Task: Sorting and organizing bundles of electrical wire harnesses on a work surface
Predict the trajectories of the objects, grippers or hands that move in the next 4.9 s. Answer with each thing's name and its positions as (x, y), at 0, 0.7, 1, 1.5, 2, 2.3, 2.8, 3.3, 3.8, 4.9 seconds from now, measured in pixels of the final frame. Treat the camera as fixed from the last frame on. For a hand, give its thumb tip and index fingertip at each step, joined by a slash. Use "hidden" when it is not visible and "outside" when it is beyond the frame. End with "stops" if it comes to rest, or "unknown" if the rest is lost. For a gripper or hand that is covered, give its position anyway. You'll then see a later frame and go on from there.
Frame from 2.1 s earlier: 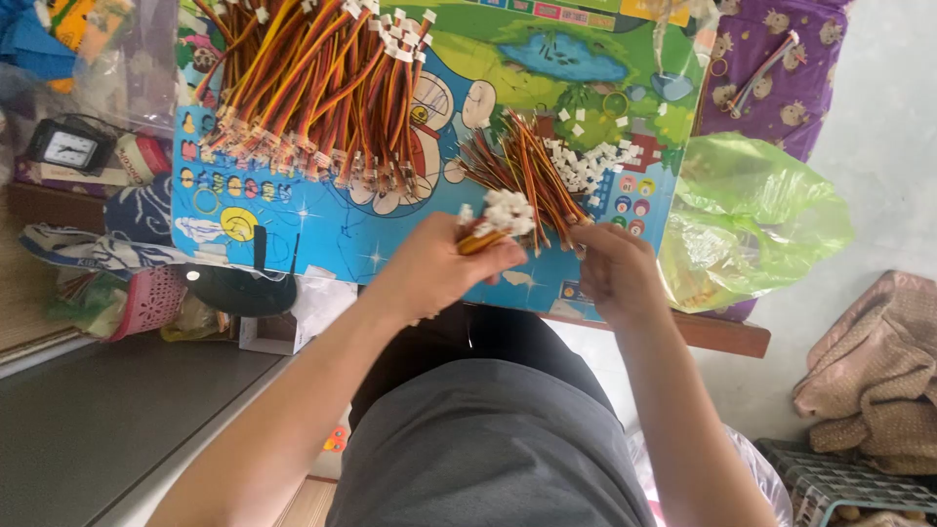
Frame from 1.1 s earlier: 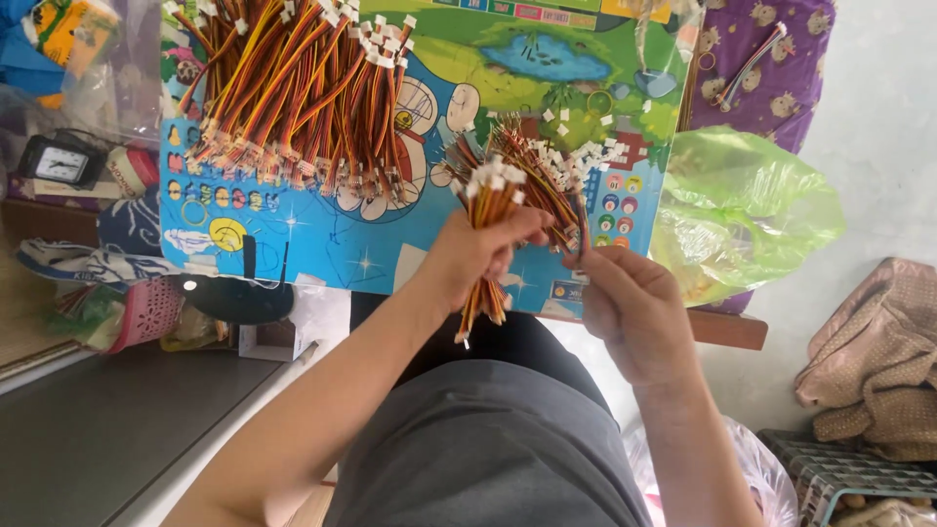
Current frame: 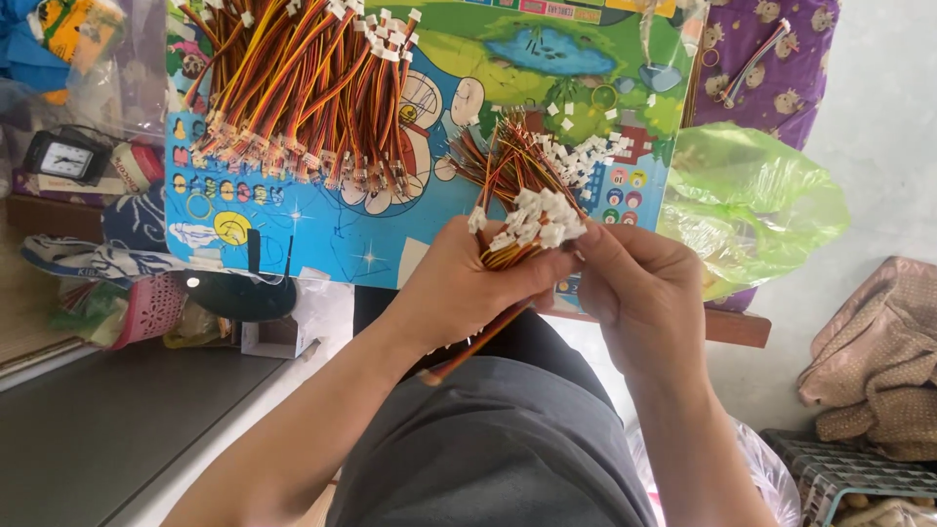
bundle of wires with white connectors: (509, 252) (505, 250) (499, 254) (507, 247) (510, 248) (513, 248) (521, 247) (530, 247) (519, 246) (456, 211)
red, yellow and black wire harness: (495, 328) (509, 291) (482, 313) (482, 311) (478, 310) (478, 309) (483, 305) (544, 288) (545, 279) hidden
handful of small white connectors: hidden hidden (564, 271) (569, 274) (562, 281) (561, 286) (564, 287) (560, 287) (607, 289) hidden
left hand: (575, 269)/(553, 298) (540, 280)/(526, 307) (540, 309)/(520, 320) (545, 305)/(530, 316) (540, 307)/(526, 318) (544, 306)/(533, 317) (546, 304)/(536, 315) (545, 298)/(523, 302) (531, 280)/(505, 301) (500, 211)/(494, 236)
right hand: (587, 229)/(568, 239) (579, 256)/(558, 253) (581, 277)/(562, 257) (578, 282)/(573, 260) (576, 290)/(571, 269) (575, 298)/(572, 277) (575, 299)/(576, 276) (567, 294)/(574, 278) (552, 280)/(564, 273) (584, 219)/(591, 213)

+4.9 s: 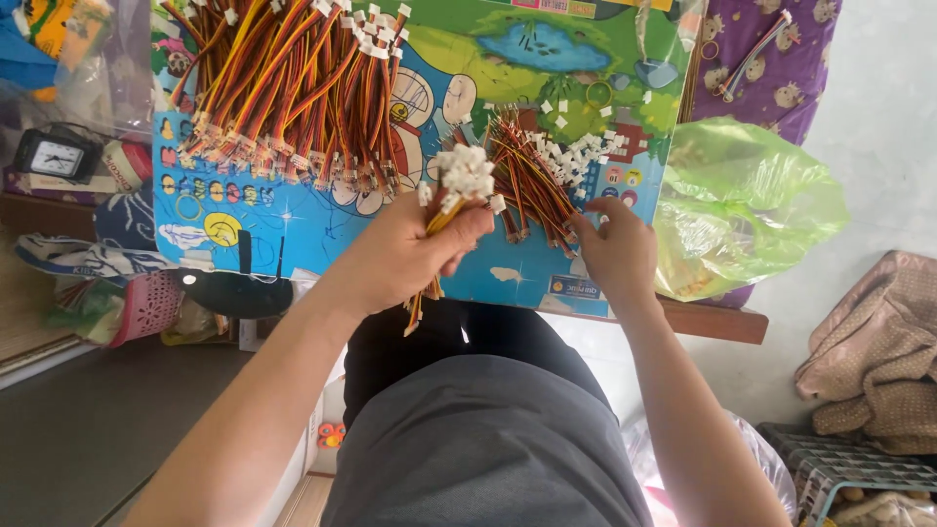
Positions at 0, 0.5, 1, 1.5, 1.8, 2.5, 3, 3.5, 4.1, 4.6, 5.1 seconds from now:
bundle of wires with white connectors: (445, 217) (516, 237) (506, 246) (424, 160) (487, 213) (498, 252) (495, 256) (496, 251) (495, 237) (479, 246) (492, 253)
red, yellow and black wire harness: (553, 187) (571, 202) (560, 183) (522, 242) (504, 314) (459, 332) (461, 323) (494, 299) (495, 283) (491, 289) (492, 306)
handful of small white connectors: hidden hidden hidden hidden hidden hidden hidden hidden hidden (578, 300) (553, 291)
left hand: (490, 218)/(484, 242) (587, 236)/(569, 255) (581, 250)/(565, 251) (505, 136)/(500, 137) (561, 237)/(561, 239) (553, 266)/(532, 300) (541, 276)/(515, 300) (552, 268)/(523, 291) (532, 256)/(503, 282) (518, 285)/(502, 290) (531, 310)/(514, 308)
right hand: (580, 219)/(587, 213) (589, 249)/(577, 254) (561, 282)/(558, 289) (539, 344)/(528, 347) (592, 268)/(566, 250) (560, 261)/(548, 263) (574, 244)/(556, 281) (569, 247)/(554, 258) (579, 231)/(546, 241) (570, 264)/(550, 246) (567, 299)/(555, 272)

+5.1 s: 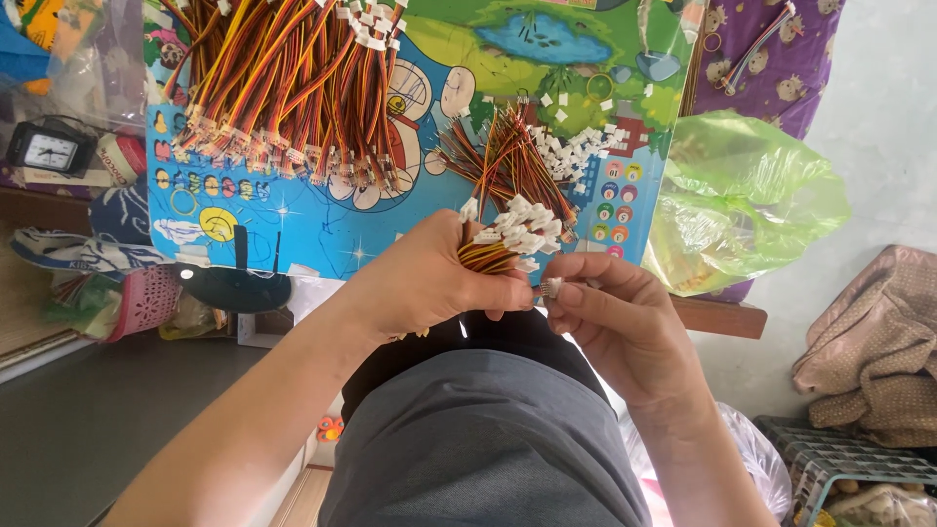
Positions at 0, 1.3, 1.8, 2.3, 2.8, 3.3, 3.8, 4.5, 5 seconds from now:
bundle of wires with white connectors: (490, 250) (502, 250) (519, 249) (514, 240) (519, 238) (418, 168) (466, 186) (395, 203) (444, 245)
red, yellow and black wire harness: (490, 303) (523, 291) (541, 279) (526, 269) (534, 263) hidden hidden hidden hidden
red, yellow and black wire harness: hidden hidden hidden hidden hidden (491, 182) (490, 206) (515, 182) (508, 206)
handful of small white connectors: (552, 288) (578, 296) (578, 290) (579, 283) hidden hidden hidden hidden hidden
left hand: (529, 308)/(512, 306) (515, 300)/(486, 302) (537, 268)/(483, 282) (521, 264)/(479, 279) (530, 252)/(495, 274) (445, 168)/(442, 192) (493, 207)/(464, 206) (446, 235)/(420, 236) (509, 246)/(489, 263)
right hand: (567, 297)/(554, 269) (531, 297)/(540, 287) (545, 272)/(558, 271) (532, 277)/(540, 265) (542, 270)/(551, 261) (579, 235)/(557, 237) (486, 236)/(500, 227) (502, 230)/(518, 242) (512, 273)/(507, 288)

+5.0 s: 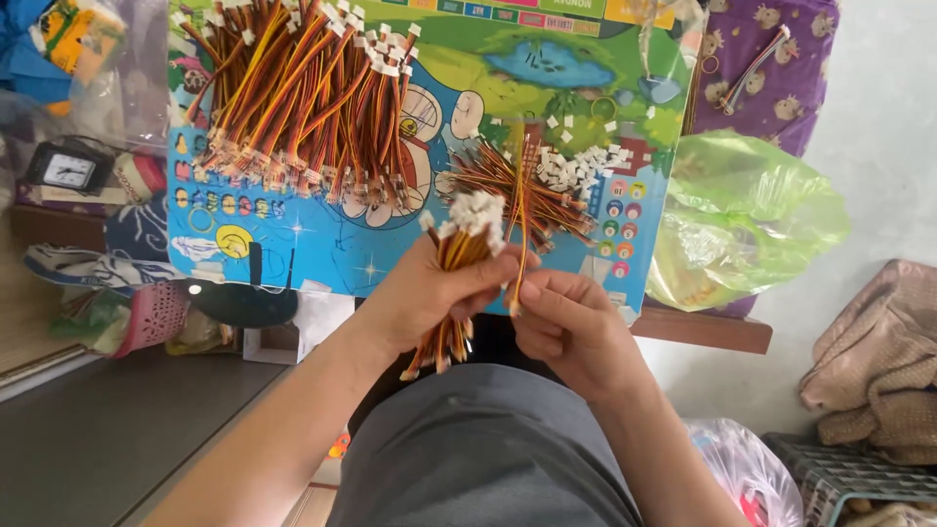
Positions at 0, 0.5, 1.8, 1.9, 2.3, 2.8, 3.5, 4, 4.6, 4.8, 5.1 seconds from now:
bundle of wires with white connectors: (460, 263) (465, 251) (489, 245) (498, 248) (516, 263) (522, 267) (535, 257) (543, 271) (547, 258) (527, 259) (527, 256)
red, yellow and black wire harness: (523, 227) (529, 213) (488, 300) (494, 301) (502, 320) (507, 320) (561, 297) (563, 301) (564, 284) (557, 281) (554, 281)
handful of small white connectors: hidden hidden (589, 304) (604, 304) (577, 292) (574, 299) (571, 297) hidden hidden hidden hidden
left hand: (523, 265)/(502, 281) (541, 250)/(526, 253) (538, 273)/(524, 287) (548, 291)/(527, 303) (556, 319)/(530, 334) (556, 322)/(533, 333) (557, 311)/(543, 318) (550, 310)/(522, 314) (560, 282)/(527, 301) (547, 284)/(516, 304) (544, 292)/(520, 311)
right hand: (523, 291)/(518, 304) (516, 308)/(503, 325) (605, 245)/(586, 265) (615, 250)/(581, 269) (593, 301)/(575, 270) (572, 317)/(573, 281) (582, 307)/(580, 284) (578, 311)/(578, 298) (560, 285)/(569, 279) (565, 287)/(575, 278) (557, 290)/(565, 286)

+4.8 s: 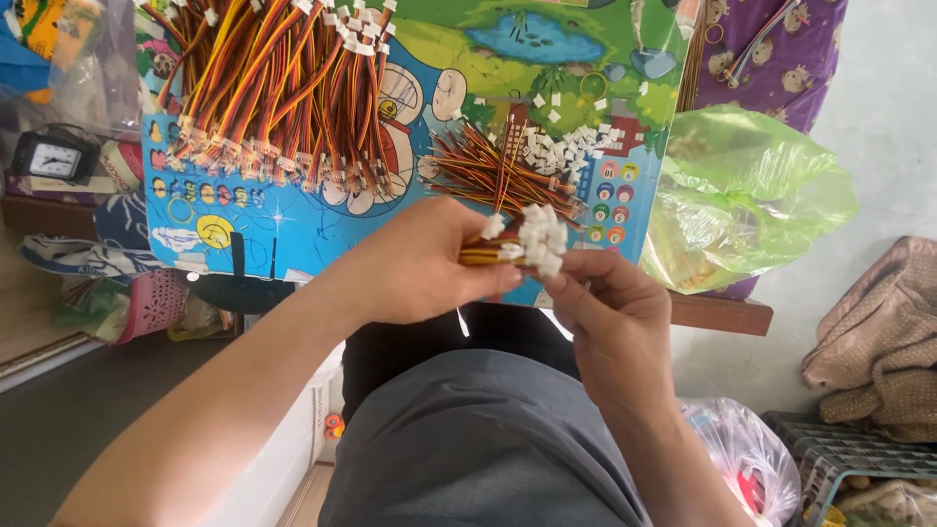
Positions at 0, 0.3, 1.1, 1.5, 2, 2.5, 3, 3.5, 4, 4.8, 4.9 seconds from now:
bundle of wires with white connectors: (499, 250) (500, 246) (477, 225) (415, 220) (424, 245) (411, 280) (435, 273) (437, 283) (427, 276) (447, 291) (439, 289)
red, yellow and black wire harness: (505, 168) (505, 168) (505, 168) (493, 176) (445, 230) (390, 255) (373, 370) (334, 405) (298, 408) (325, 431) (329, 417)
left hand: (520, 277)/(489, 298) (519, 285)/(493, 304) (483, 237)/(481, 237) (445, 215)/(436, 218) (481, 240)/(472, 250) (464, 276)/(445, 286) (495, 288)/(483, 295) (507, 307)/(495, 314) (490, 294)/(483, 300) (507, 325)/(493, 339) (499, 325)/(492, 332)
right hand: (544, 278)/(555, 268) (537, 280)/(545, 275) (529, 247)/(532, 247) (505, 239)/(517, 245) (477, 267)/(474, 279) (454, 317)/(451, 341) (525, 244)/(497, 253) (526, 265)/(508, 265) (538, 300)/(512, 238) (503, 335)/(479, 316) (513, 339)/(505, 281)

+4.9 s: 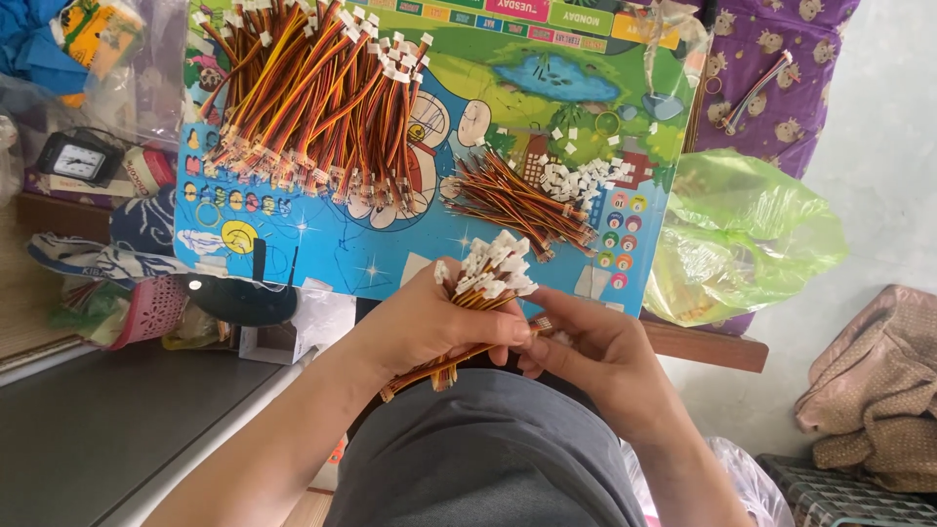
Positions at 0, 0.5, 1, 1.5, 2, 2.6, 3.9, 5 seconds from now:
bundle of wires with white connectors: (474, 296) (487, 287) (490, 284) (497, 285) (497, 290) (506, 287) (511, 283) (436, 250)
red, yellow and black wire harness: (460, 356) (453, 347) (451, 348) (449, 346) (446, 349) (453, 341) (528, 316) hidden
left hand: (530, 332)/(522, 338) (534, 342)/(521, 337) (525, 343)/(510, 342) (526, 347)/(510, 346) (520, 344)/(510, 350) (513, 343)/(505, 349) (526, 316)/(497, 334) (485, 242)/(473, 286)
right hand: (535, 349)/(528, 295) (564, 330)/(549, 316) (559, 333)/(546, 313) (562, 335)/(551, 316) (555, 337)/(548, 320) (551, 333)/(547, 318) (536, 326)/(543, 324) (578, 215)/(574, 212)

